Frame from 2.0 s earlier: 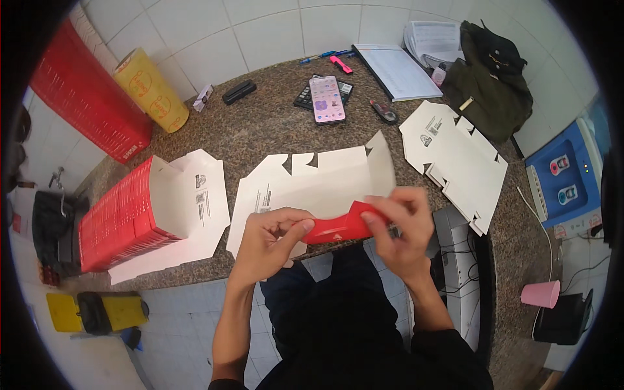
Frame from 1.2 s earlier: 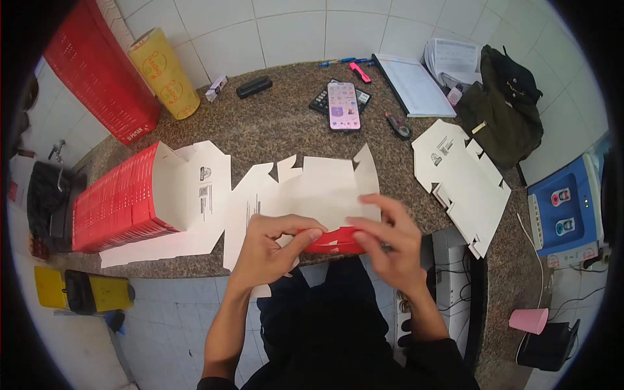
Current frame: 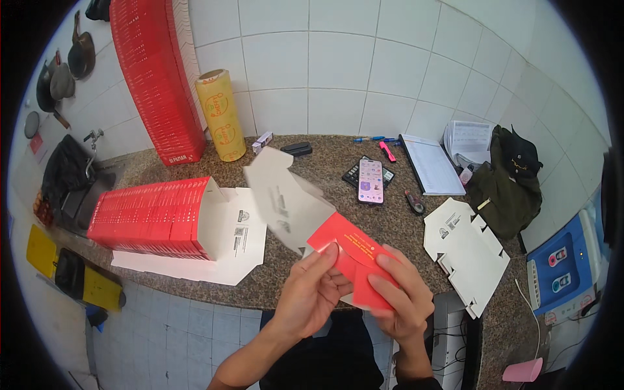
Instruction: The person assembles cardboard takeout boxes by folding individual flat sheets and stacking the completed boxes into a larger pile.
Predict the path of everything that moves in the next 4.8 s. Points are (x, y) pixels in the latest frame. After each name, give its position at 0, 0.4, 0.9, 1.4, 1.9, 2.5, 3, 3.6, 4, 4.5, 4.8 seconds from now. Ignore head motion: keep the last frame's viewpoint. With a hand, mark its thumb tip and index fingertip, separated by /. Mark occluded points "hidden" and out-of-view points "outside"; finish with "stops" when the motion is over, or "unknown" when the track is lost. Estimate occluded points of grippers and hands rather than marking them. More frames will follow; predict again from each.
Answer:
red and white cardboard takeout box: (333, 244) (324, 238) (364, 270) (329, 279) (290, 320) (318, 363) (344, 305) (328, 307) (304, 267) (370, 258) (331, 236)
long nested stack of red takeout boxes: (154, 219) (154, 219) (154, 219) (154, 219) (154, 219) (154, 219) (154, 219) (154, 219) (154, 219) (155, 224) (177, 228)
left hand: (330, 245)/(353, 239) (325, 254)/(347, 244) (335, 298)/(345, 281) (313, 290)/(322, 267) (278, 278)/(301, 282) (316, 288)/(322, 291) (291, 298)/(279, 280) (306, 311)/(302, 296) (276, 240)/(258, 224) (200, 175)/(197, 175) (237, 178)/(228, 185)
right hand: (380, 312)/(381, 278) (345, 289)/(359, 266) (388, 272)/(393, 236) (334, 317)/(342, 296) (334, 327)/(327, 321) (334, 322)/(334, 316) (356, 339)/(364, 303) (381, 311)/(370, 294) (354, 307)/(342, 297) (370, 320)/(359, 312) (328, 287)/(314, 272)

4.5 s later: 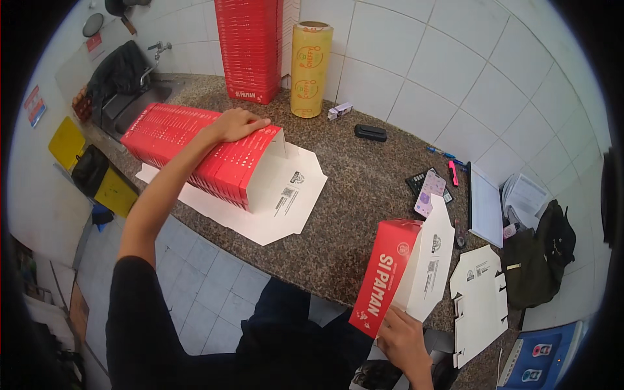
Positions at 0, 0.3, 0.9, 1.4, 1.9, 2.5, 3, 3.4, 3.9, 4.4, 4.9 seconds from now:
red and white cardboard takeout box: (405, 271) (377, 232) (349, 210) (340, 221) (338, 232) (338, 231) (343, 220) (297, 197) stops
red and white cardboard takeout box: (480, 300) (480, 300) (480, 300) (480, 300) (480, 300) (480, 300) (480, 300) (480, 300) (482, 301) (460, 294) (425, 292)
long nested stack of red takeout boxes: (200, 151) (224, 164) (241, 174) (242, 175) (247, 178) (247, 176) (253, 172) (217, 140) stops
left hand: (268, 119)/(263, 117) (307, 137)/(293, 140) (337, 158)/(322, 163) (338, 156)/(320, 162) (336, 155)/(319, 163) (336, 156)/(321, 163) (335, 151)/(310, 158) (279, 116)/(258, 119) (326, 205)/(346, 179) (427, 328)/(456, 315) (412, 310)/(412, 309)
right hand: (378, 329)/(373, 318) (356, 283)/(350, 264) (332, 252)/(322, 237) (309, 251)/(302, 238) (345, 196)/(349, 184) (364, 150)/(334, 150) (348, 222)/(316, 239) (453, 325)/(472, 318) (466, 342)/(469, 339) (457, 340)/(463, 336) (448, 338)/(457, 318)

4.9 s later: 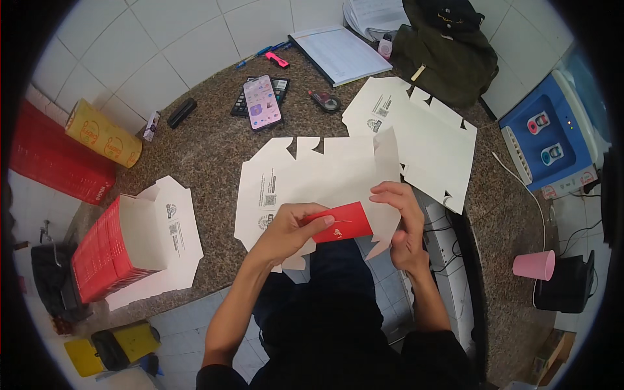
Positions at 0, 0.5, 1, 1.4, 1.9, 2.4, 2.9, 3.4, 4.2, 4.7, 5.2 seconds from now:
red and white cardboard takeout box: (327, 190) (291, 193) (263, 205) (253, 205) (258, 193) (202, 209) (190, 194) (262, 212) (209, 218) (196, 278) (267, 314)
left hand: (330, 218)/(333, 215) (294, 205)/(286, 192) (260, 210)/(256, 203) (243, 214)/(239, 206) (218, 233)/(229, 190) (179, 211)/(199, 187) (209, 222)/(208, 191) (230, 242)/(237, 219) (199, 242)/(175, 220) (197, 242)/(213, 228) (224, 237)/(242, 235)
right hand: (383, 222)/(379, 188) (329, 220)/(328, 198) (301, 241)/(284, 220) (295, 235)/(283, 216) (305, 209)/(310, 172) (278, 299)/(243, 247) (239, 257)/(234, 222) (265, 194)/(266, 160) (242, 254)/(233, 239) (259, 292)/(244, 295) (272, 262)/(265, 253)

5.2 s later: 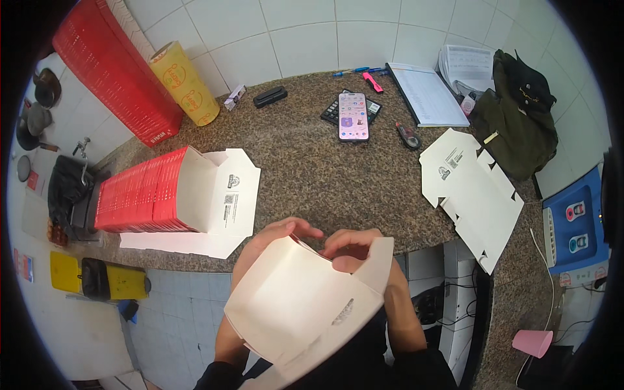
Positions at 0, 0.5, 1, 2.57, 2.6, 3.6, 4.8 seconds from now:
red and white cardboard takeout box: (213, 197) (213, 197) (213, 197) (231, 200) (233, 200) hidden hidden
red and white cardboard takeout box: (304, 307) (295, 277) (335, 253) (265, 182) (260, 181) (228, 184) (252, 200)
long nested stack of red takeout boxes: (142, 193) (142, 193) (142, 193) (149, 205) (151, 205) (149, 209) (155, 206)
left hand: (294, 223)/(309, 228) (283, 195)/(298, 201) (290, 235)/(277, 209) (195, 147)/(191, 150) (198, 146)/(193, 150) (208, 145)/(206, 152) (209, 144)/(206, 154)
right hand: (331, 261)/(326, 251) (329, 229)/(327, 216) (370, 244)/(366, 212) (275, 231)/(261, 225) (269, 229)/(255, 222) (229, 223)/(220, 217) (246, 162)/(246, 150)

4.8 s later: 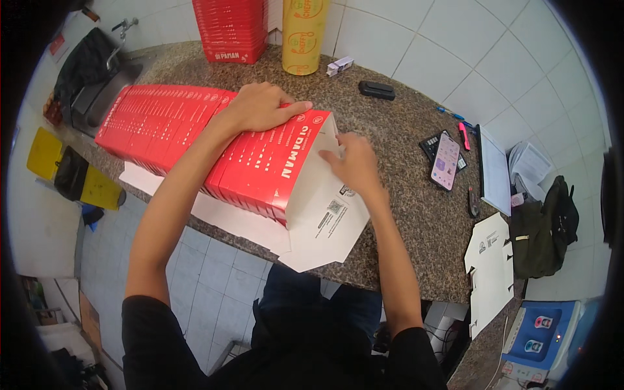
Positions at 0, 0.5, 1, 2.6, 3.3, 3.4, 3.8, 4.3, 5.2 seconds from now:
red and white cardboard takeout box: (320, 190) (316, 194) (313, 190) (301, 186) stops
red and white cardboard takeout box: (490, 271) (490, 271) (490, 271) (490, 271) (490, 271) (489, 271) (488, 268) (486, 269) (407, 292)
long nested stack of red takeout boxes: (205, 144) (204, 149) (202, 146) (194, 134) (190, 128) stops
left hand: (310, 106)/(290, 112) (307, 108)/(284, 114) (307, 106)/(288, 112) (253, 199)/(254, 146) outside outside (356, 387)/(357, 384) (371, 348)/(375, 343) (380, 316)/(380, 313)
right hand: (332, 146)/(337, 133) (322, 151)/(322, 146) (314, 143)/(318, 138) outside (468, 305)/(477, 299) (468, 308)/(478, 302) (479, 301)/(480, 297) (469, 303)/(471, 299) (405, 334)/(438, 319)

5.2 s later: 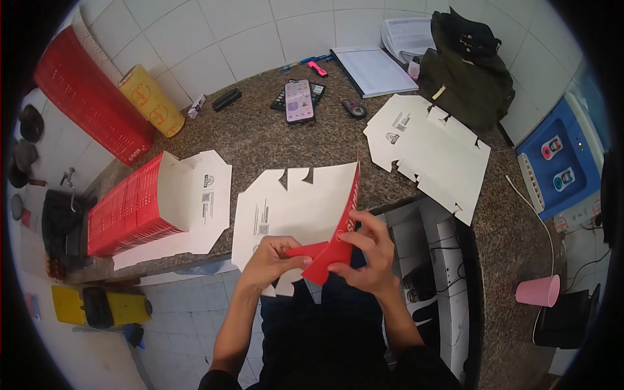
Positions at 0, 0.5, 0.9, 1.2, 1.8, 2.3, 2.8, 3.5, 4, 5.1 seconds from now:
red and white cardboard takeout box: (304, 219) (286, 212) (277, 217) (302, 221) (287, 228) (262, 225) (278, 226) (315, 220) (272, 235) (279, 324)
left hand: (307, 258)/(308, 255) (281, 237)/(280, 230) (267, 237)/(266, 233) (280, 263)/(282, 250) (270, 235)/(292, 218) (262, 236)/(290, 228) (278, 255)/(295, 233) (281, 261)/(297, 250) (245, 271)/(241, 263) (260, 261)/(274, 271)
right hand: (327, 261)/(344, 225) (319, 253)/(314, 240) (311, 256)/(303, 242) (365, 205)/(381, 185) (335, 306)/(357, 296) (360, 297)/(343, 261) (302, 274)/(309, 256) (324, 243)/(333, 217) (295, 284)/(291, 264) (297, 292)/(291, 275)

